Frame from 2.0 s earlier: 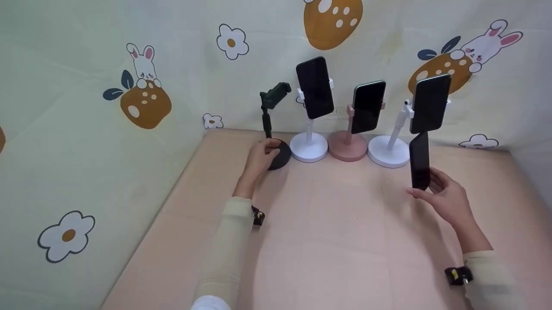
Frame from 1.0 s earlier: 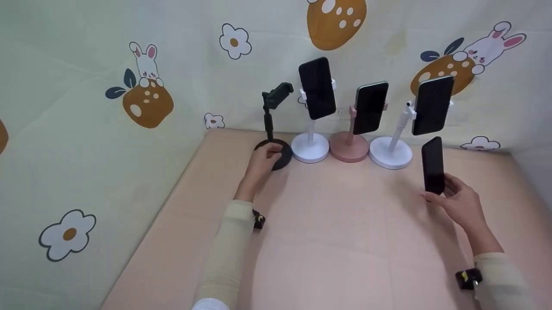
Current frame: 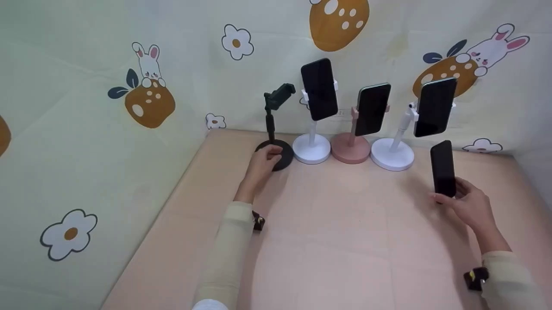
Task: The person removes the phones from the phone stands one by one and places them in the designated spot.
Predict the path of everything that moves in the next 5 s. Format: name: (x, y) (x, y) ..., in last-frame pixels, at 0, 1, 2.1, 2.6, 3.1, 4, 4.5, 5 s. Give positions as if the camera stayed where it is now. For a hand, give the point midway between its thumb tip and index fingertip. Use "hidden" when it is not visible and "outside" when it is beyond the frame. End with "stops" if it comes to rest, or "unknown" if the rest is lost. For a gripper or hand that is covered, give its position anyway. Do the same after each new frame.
right hand: (440, 187) (447, 187) (449, 191) (452, 195) (448, 193) (443, 194) (444, 197) (447, 181)

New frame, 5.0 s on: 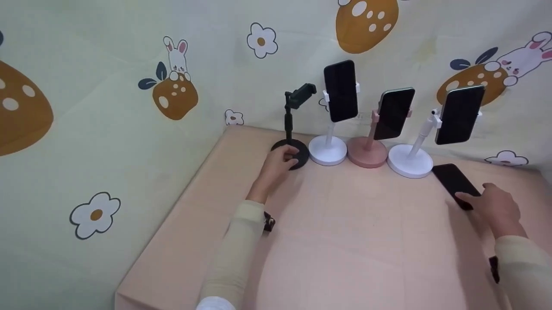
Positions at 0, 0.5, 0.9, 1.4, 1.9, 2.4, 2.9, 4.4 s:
left hand: (294, 158) (301, 156) (311, 152) (315, 148) (319, 140) (323, 130) (326, 126) (328, 127)
right hand: (467, 191) (449, 184) (425, 179) (400, 175) (391, 176) stops

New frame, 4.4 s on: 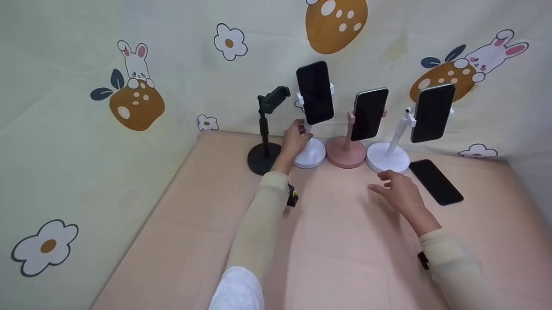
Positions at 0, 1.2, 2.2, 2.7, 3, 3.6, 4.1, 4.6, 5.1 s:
white phone stand: (308, 133) (307, 132) (309, 136) (306, 143) (303, 147) stops
black smartphone: (315, 93) (315, 93) (317, 95) (315, 103) (312, 105) (313, 113) stops
left hand: (305, 129) (305, 134) (307, 140) (305, 150) (303, 153) (300, 158) (299, 159) stops

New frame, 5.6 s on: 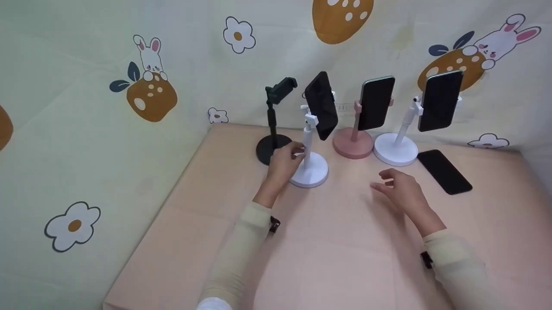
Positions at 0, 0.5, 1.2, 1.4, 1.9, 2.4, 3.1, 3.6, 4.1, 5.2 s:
left hand: (301, 153) (300, 154) (298, 154) (299, 152) (303, 140) (305, 129) (309, 121) (309, 120) (309, 118) (307, 123)
right hand: (372, 182) (372, 182) (372, 182) (373, 179) (365, 170) (348, 159) (338, 130) (320, 124) (319, 118) (318, 125)

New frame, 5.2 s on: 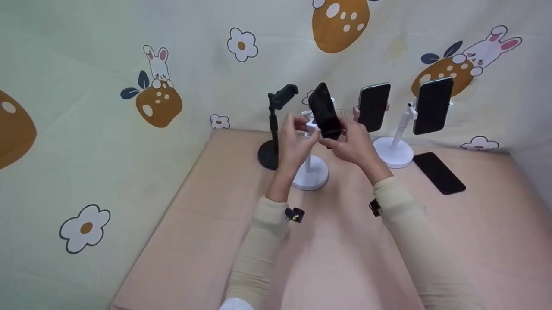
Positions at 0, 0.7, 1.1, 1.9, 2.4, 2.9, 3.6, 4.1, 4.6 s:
black smartphone: (325, 113) (327, 113) (326, 114) (335, 124) (345, 129) (352, 138) (364, 147) (373, 156) (384, 157)
left hand: (309, 127) (311, 127) (311, 126) (311, 124) (308, 127) (302, 136) (299, 145) (300, 150) (299, 153)
right hand: (319, 129) (323, 131) (323, 132) (332, 142) (342, 147) (347, 153) (360, 164) (371, 170) (383, 173)

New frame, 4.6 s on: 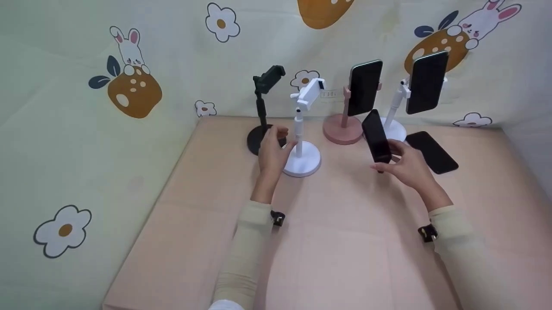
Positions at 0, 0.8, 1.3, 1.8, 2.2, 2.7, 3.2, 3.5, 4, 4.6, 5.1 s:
black smartphone: (377, 139) (397, 145) (408, 151) (416, 155) (417, 161) (415, 169) stops
right hand: (375, 155) (397, 159) (408, 167) (418, 172) (420, 178) (421, 188) (418, 188) (418, 188) (425, 179) (415, 172) (404, 169)

